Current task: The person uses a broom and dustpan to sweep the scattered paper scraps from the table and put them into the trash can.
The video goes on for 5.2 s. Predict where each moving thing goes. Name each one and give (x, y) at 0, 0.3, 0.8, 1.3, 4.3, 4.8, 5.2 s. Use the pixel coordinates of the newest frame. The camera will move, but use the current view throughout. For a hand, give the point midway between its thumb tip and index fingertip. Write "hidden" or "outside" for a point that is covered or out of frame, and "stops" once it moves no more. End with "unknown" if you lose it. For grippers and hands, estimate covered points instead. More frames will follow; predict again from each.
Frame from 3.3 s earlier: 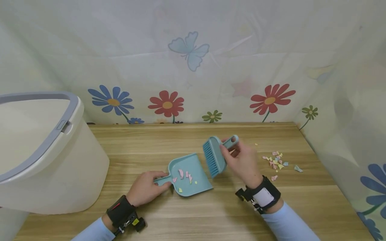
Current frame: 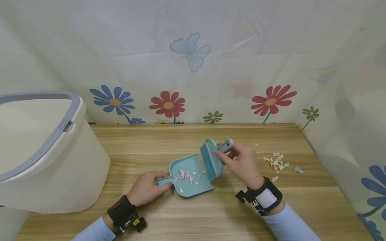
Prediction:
light blue hand broom: (213, 157) (220, 162) (210, 167) (215, 162) (250, 197) (250, 197) (273, 182)
right hand: (218, 150) (219, 153) (215, 151) (221, 146) (262, 175) (264, 175) (287, 169)

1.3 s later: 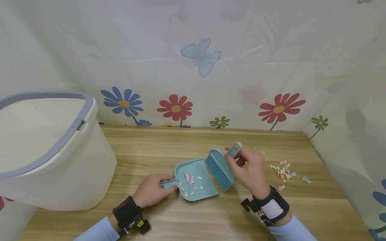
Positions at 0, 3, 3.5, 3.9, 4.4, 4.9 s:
light blue dustpan: (195, 180) hidden hidden hidden (184, 163) (189, 171)
light blue hand broom: (222, 167) (255, 205) (255, 204) (280, 190) (311, 201) (282, 186)
right hand: (228, 152) (269, 183) (270, 182) (295, 177) (313, 186) (280, 167)

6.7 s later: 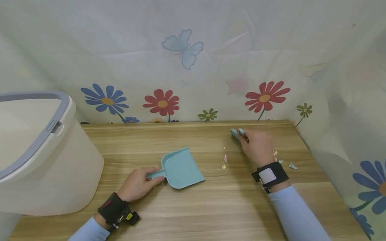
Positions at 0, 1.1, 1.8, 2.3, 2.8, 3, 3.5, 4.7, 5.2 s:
light blue dustpan: (181, 169) (183, 171) (184, 173) (186, 175) (186, 175) (186, 174) (187, 175) stops
light blue hand broom: (237, 135) (216, 157) (242, 153) (210, 164) (230, 151) (249, 143) (249, 144) (214, 170) (214, 164)
pastel paper scraps: (225, 159) (220, 165) (219, 166) (198, 175) (176, 184) stops
right hand: (241, 136) (227, 158) (242, 144) (209, 160) (237, 139) (254, 135) (253, 139) (212, 159) (219, 152)

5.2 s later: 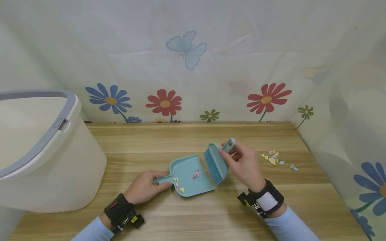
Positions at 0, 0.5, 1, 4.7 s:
light blue dustpan: (189, 176) (189, 178) (186, 173) (135, 135)
light blue hand broom: (217, 161) (207, 173) (216, 165) (258, 189)
left hand: (176, 177) (176, 177) (173, 173) (110, 163)
right hand: (222, 150) (211, 160) (224, 148) (274, 172)

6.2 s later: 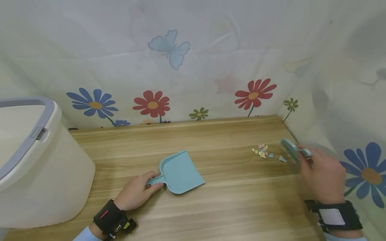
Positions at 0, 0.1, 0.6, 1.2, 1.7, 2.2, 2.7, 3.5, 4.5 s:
light blue hand broom: (293, 151) (292, 149) (261, 163) (210, 165) (228, 142) (220, 147) (215, 152) (203, 163) (200, 171)
pastel paper scraps: (262, 151) (262, 151) (257, 150) (210, 162) (210, 162) (210, 162) (207, 160) (183, 175) (180, 184)
right hand: (298, 150) (296, 151) (259, 168) (211, 171) (232, 139) (225, 143) (216, 150) (211, 151) (208, 156)

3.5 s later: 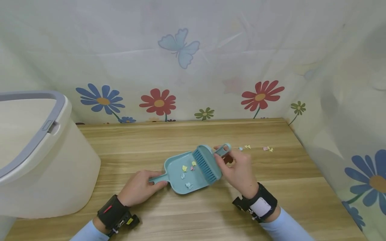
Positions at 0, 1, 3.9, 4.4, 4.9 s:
light blue dustpan: (185, 173) (186, 177) hidden hidden (118, 128)
light blue hand broom: (209, 163) (205, 171) (257, 178) (260, 177) (267, 153)
pastel paper scraps: (188, 174) (184, 183) hidden hidden hidden
right hand: (217, 151) (213, 157) (270, 161) (274, 161) (277, 146)

